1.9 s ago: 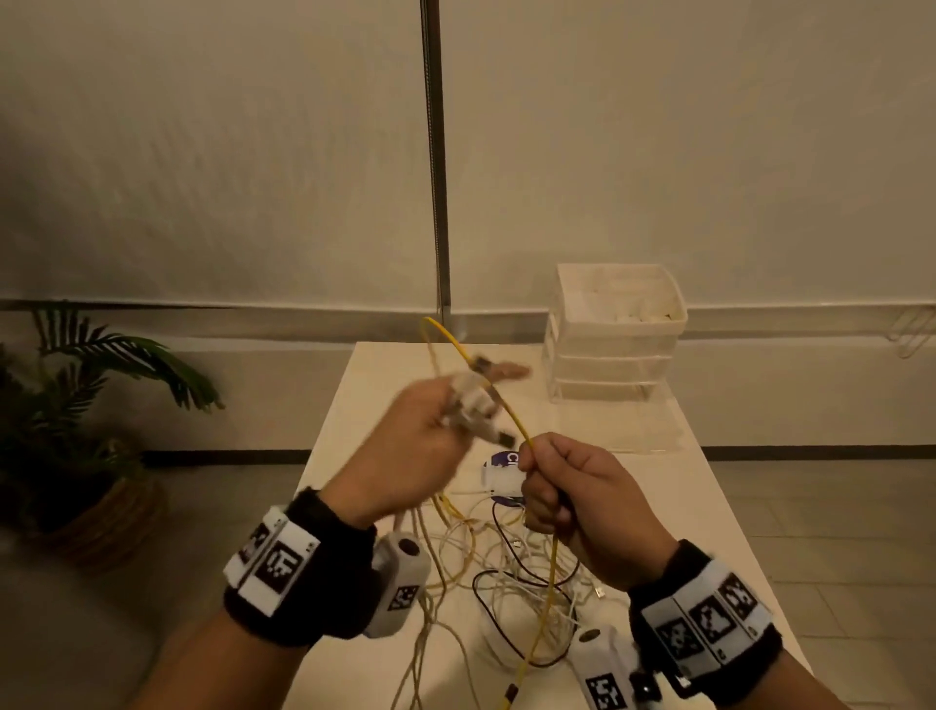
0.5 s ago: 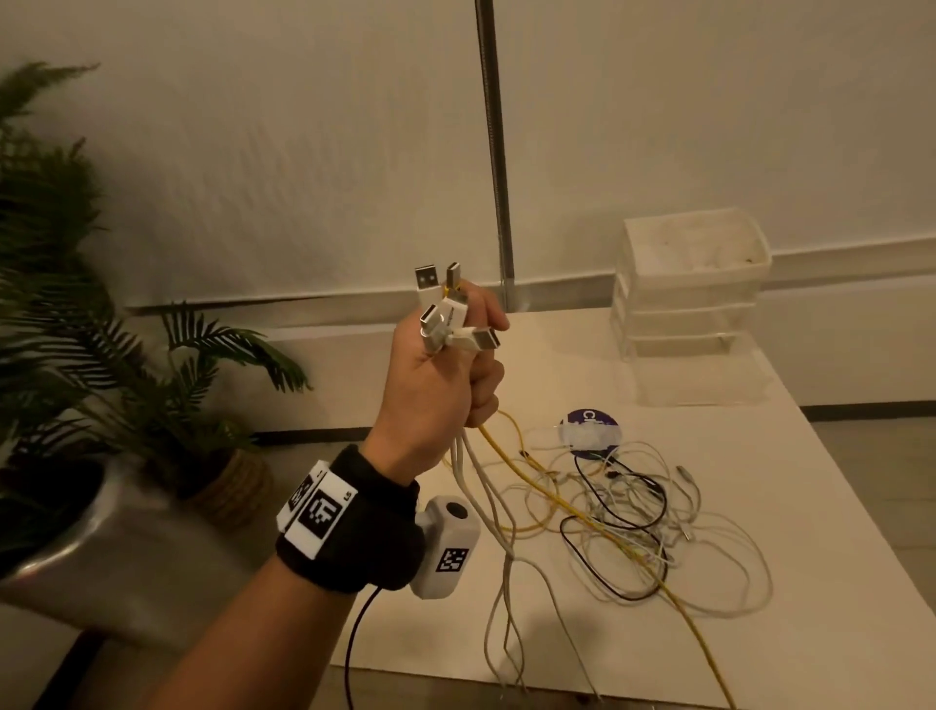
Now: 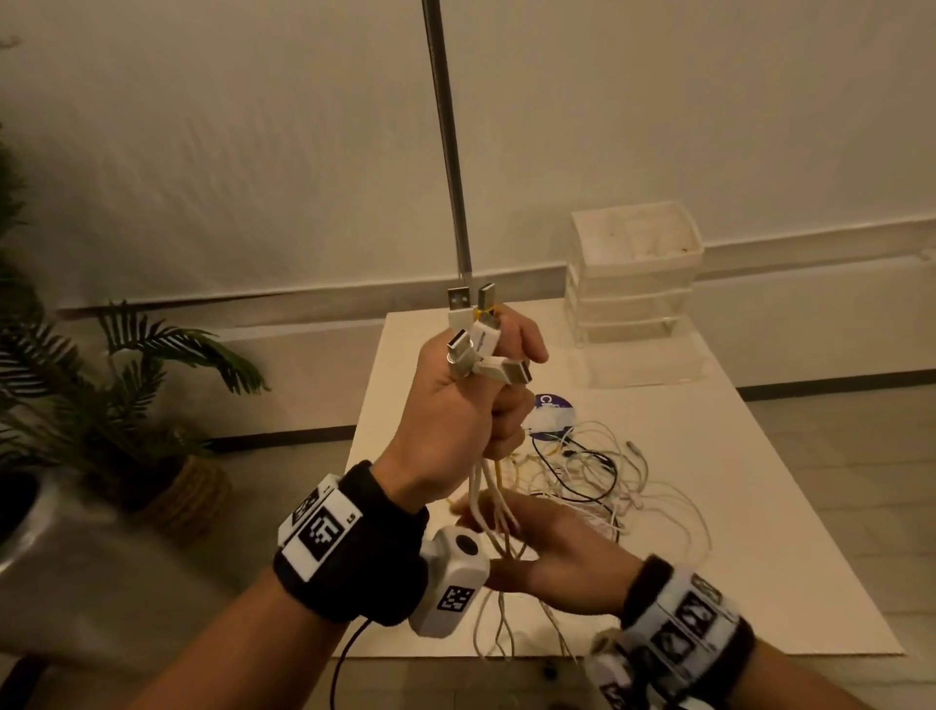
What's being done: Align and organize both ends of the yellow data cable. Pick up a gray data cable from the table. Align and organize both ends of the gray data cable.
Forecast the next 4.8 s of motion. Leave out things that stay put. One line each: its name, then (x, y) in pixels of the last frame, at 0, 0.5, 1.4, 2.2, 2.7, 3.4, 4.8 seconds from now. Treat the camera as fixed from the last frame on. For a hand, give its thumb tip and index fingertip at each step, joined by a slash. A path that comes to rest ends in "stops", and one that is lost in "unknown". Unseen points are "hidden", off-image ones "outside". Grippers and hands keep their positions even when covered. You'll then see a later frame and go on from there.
bundle of data cables: (477, 348) (391, 350) (470, 326) (497, 298) (503, 312) (492, 316) (481, 280)
yellow data cable: (497, 480) (457, 470) (521, 410) (527, 391) (532, 425) (478, 484) (505, 424)
gray data cable: (641, 468) (641, 468) (641, 468) (628, 356) (535, 381) (572, 383) (561, 328)
left hand: (512, 328)/(531, 362) (427, 306)/(442, 344) (508, 317)/(524, 311) (528, 277)/(559, 278) (544, 288)/(577, 293) (532, 311)/(532, 332) (492, 280)/(508, 271)
right hand: (480, 562)/(458, 519) (467, 551)/(530, 578) (649, 453)/(662, 456) (634, 311)/(620, 315) (543, 307)/(536, 306) (588, 382)/(597, 410) (596, 337)/(588, 357)

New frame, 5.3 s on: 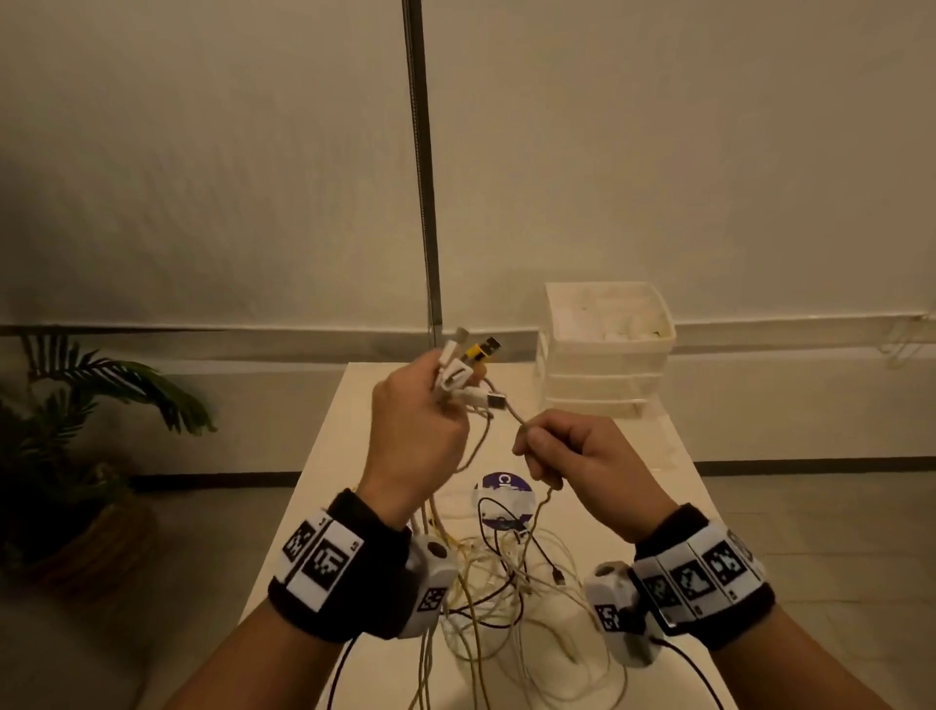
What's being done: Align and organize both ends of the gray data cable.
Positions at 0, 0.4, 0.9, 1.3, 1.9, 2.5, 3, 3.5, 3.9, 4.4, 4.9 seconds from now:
bundle of data cables: (461, 378) (339, 348) (491, 404) (398, 350) (486, 402) (436, 361) (494, 404) (504, 427) (508, 436) (485, 401) (509, 423)
yellow data cable: (450, 556) (421, 565) (455, 579) (434, 586) (465, 604) (455, 587) (462, 617) (447, 635) (467, 625) (477, 615) (459, 623)
gray data cable: (521, 423) (496, 400) (541, 472) (512, 415) (528, 420) (512, 409) (531, 454) (514, 456) (520, 454) (505, 445) (520, 468)
black data cable: (500, 574) (500, 574) (500, 574) (500, 574) (500, 574) (505, 532) (504, 523) (518, 543) (515, 549) (512, 552) (514, 558)
tangled pile of cables: (512, 593) (512, 593) (512, 593) (512, 593) (512, 593) (516, 556) (510, 536) (512, 556) (514, 560) (512, 563) (513, 568)
left hand: (451, 384)/(485, 377) (371, 329)/(375, 327) (473, 419)/(498, 412) (396, 364)/(428, 348) (470, 417)/(496, 409) (442, 352)/(458, 355) (486, 416)/(504, 359) (482, 439)/(512, 449) (502, 451)/(526, 395) (477, 404)/(491, 404) (498, 441)/(511, 442)
right hand: (531, 433)/(516, 454) (545, 448)/(534, 471) (526, 396)/(504, 416) (552, 453)/(542, 475) (536, 413)/(527, 441) (528, 460)/(523, 488) (543, 435)/(532, 456) (536, 426)/(521, 440) (539, 426)/(521, 438) (528, 437)/(513, 455) (529, 435)/(506, 434)

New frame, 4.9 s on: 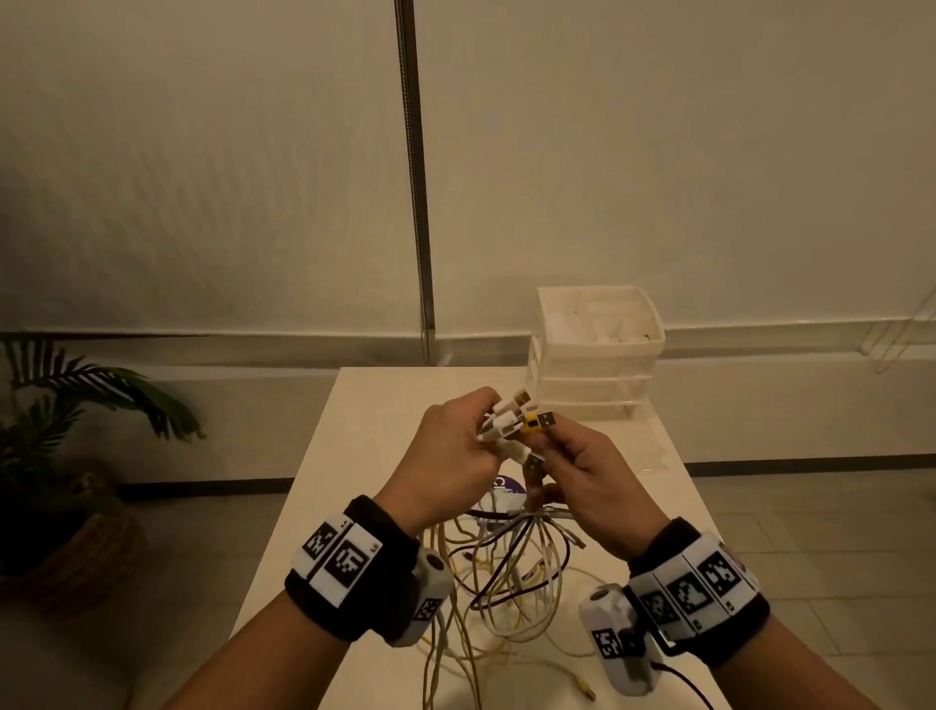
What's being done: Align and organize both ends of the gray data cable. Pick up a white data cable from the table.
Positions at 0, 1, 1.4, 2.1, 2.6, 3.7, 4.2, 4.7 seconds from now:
bundle of data cables: (507, 425) (451, 393) (460, 390) (389, 367) (351, 338) (398, 420) (345, 464) (379, 472)
yellow data cable: (461, 622) (460, 583) (473, 607) (460, 596) (437, 579) (384, 666) outside outside
gray data cable: (519, 468) (490, 448) (498, 449) (455, 428) (455, 411) (500, 523) outside outside
black data cable: (515, 556) (490, 524) (494, 526) (502, 533) (534, 584) (509, 657) stops
tangled pile of cables: (512, 568) (500, 539) (499, 534) (505, 538) (534, 585) (503, 633) stops
left hand: (497, 443)/(510, 443) (449, 409)/(475, 392) (462, 401)/(482, 394) (406, 372)/(417, 371) (373, 346)/(383, 332) (394, 435)/(419, 431) (350, 474)/(365, 488) (400, 472)/(411, 502)
right hand: (527, 436)/(504, 436) (523, 519)/(524, 508) (538, 532)/(530, 520) (562, 543)/(554, 532) (609, 564)/(602, 551) (587, 627)/(572, 634) unknown

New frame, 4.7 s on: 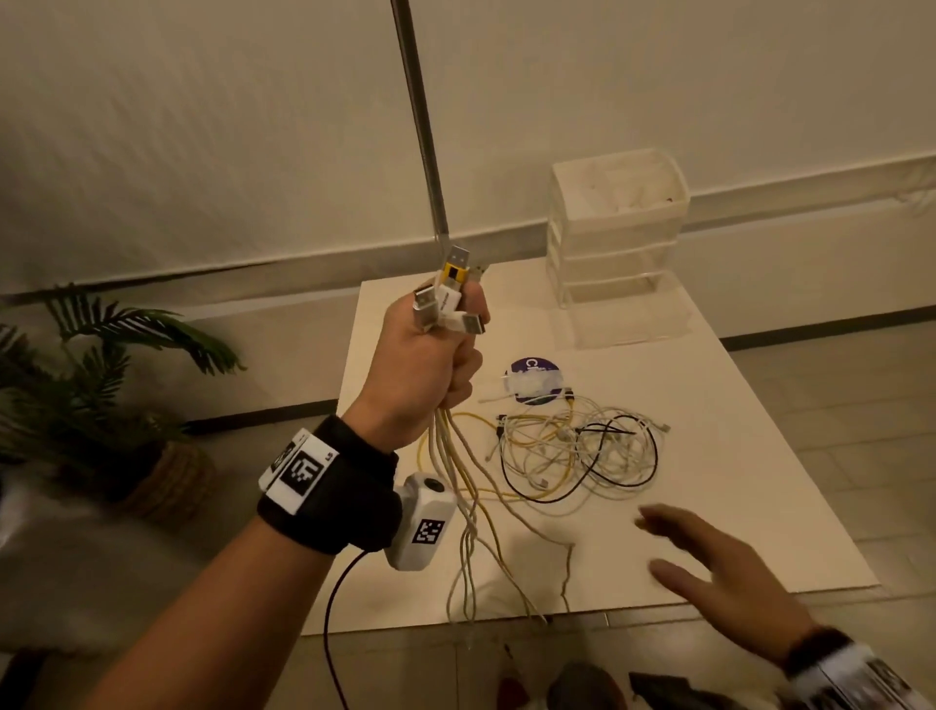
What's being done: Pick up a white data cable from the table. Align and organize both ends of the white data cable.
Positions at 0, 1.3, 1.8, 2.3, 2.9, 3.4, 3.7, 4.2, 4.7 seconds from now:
bundle of data cables: (445, 305) (407, 384) (368, 415) (398, 347) (514, 305) (459, 304) (313, 249) (522, 285) (401, 219)
yellow data cable: (475, 505) (477, 511) (446, 517) (466, 468) (562, 431) (538, 423) (463, 415) (491, 426) (474, 415)
gray data cable: (524, 523) (493, 525) (455, 523) (475, 477) hidden hidden hidden hidden hidden
white data cable: hidden (545, 456) (504, 438) (545, 416) (574, 322) (536, 367) (513, 361) (592, 328) (536, 224)
left hand: (462, 308)/(479, 322) (452, 376)/(466, 343) (403, 384)/(431, 367) (434, 323)/(468, 317) (575, 289)/(586, 283) (486, 275)/(506, 311) (355, 215)/(353, 277) (513, 305)/(546, 296) (418, 206)/(430, 199)
right hand: (638, 568)/(630, 505) (569, 486)/(539, 490) (508, 441)/(498, 438) (544, 406)/(559, 414) (571, 346)/(550, 353) (552, 397)/(525, 388) (608, 392)/(619, 417) (556, 293)/(558, 311) (594, 329)/(596, 361)

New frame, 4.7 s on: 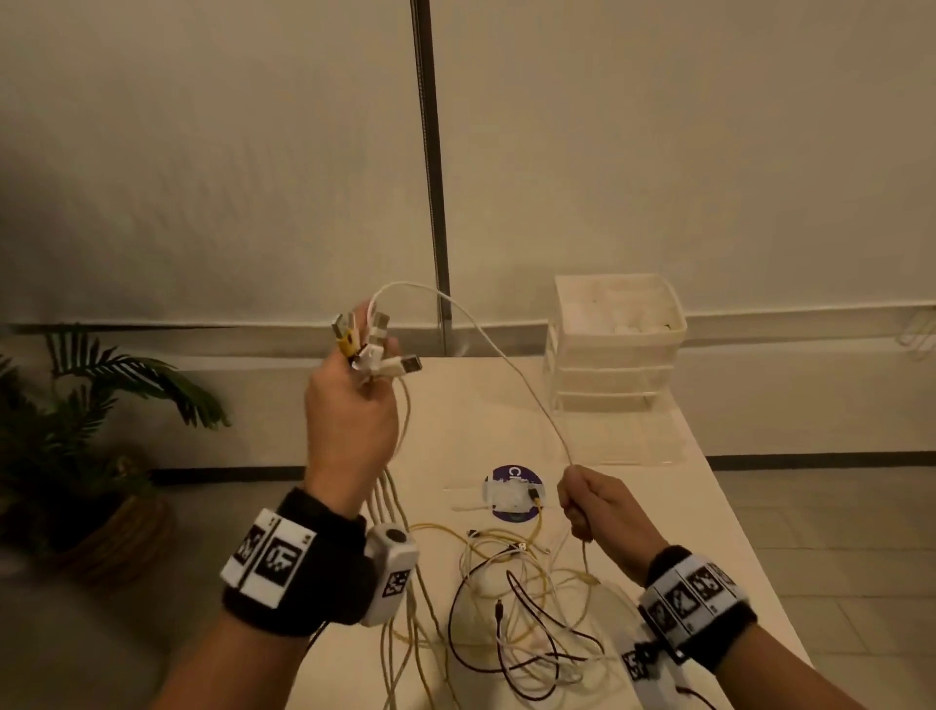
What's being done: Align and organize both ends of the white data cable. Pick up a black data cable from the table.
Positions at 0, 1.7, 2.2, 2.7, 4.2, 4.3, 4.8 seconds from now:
bundle of data cables: (369, 354) hidden hidden hidden (338, 488) (355, 471) (441, 410)
yellow data cable: (409, 586) hidden hidden hidden (384, 636) (397, 612) (462, 535)
white data cable: (512, 366) hidden hidden hidden (391, 650) (398, 626) hidden
black data cable: (519, 622) (519, 622) (519, 622) (519, 622) (509, 600) (526, 567) (644, 487)

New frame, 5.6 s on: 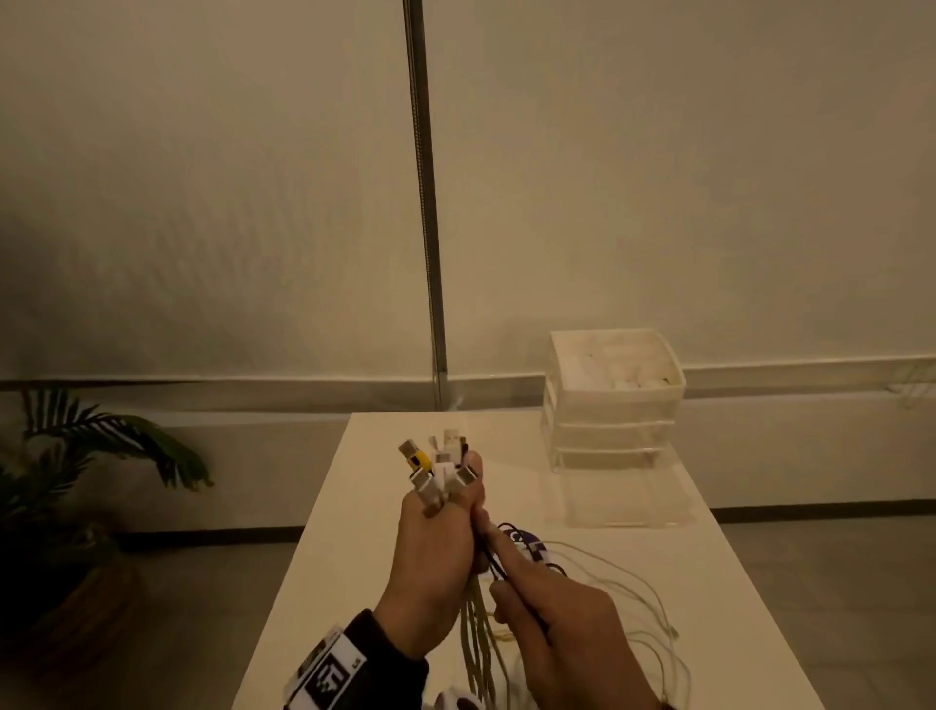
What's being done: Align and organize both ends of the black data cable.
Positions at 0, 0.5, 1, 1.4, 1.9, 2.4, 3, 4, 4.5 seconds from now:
bundle of data cables: (443, 476) (179, 418) (492, 525) (403, 426) (422, 483) (480, 500) (460, 513) (371, 490) hidden
yellow data cable: (477, 637) (347, 602) (433, 689) (401, 604) (421, 651) (497, 693) outside (426, 702) hidden
black data cable: (500, 568) (451, 546) (562, 631) (512, 490) (513, 529) (642, 583) (617, 554) (589, 493) hidden
left hand: (474, 455)/(482, 502) (226, 369)/(250, 447) (537, 540)/(546, 549) (452, 446)/(467, 433) (479, 502)/(491, 486) (518, 522)/(536, 489) (505, 501)/(524, 543) (419, 480)/(432, 498) unknown
right hand: (491, 599)/(471, 532) (552, 584)/(571, 621) (533, 532)/(542, 570) (577, 550)/(577, 585) (589, 512)/(590, 550) (574, 532)/(569, 569) (540, 517)/(540, 554) (560, 626)/(575, 666) unknown

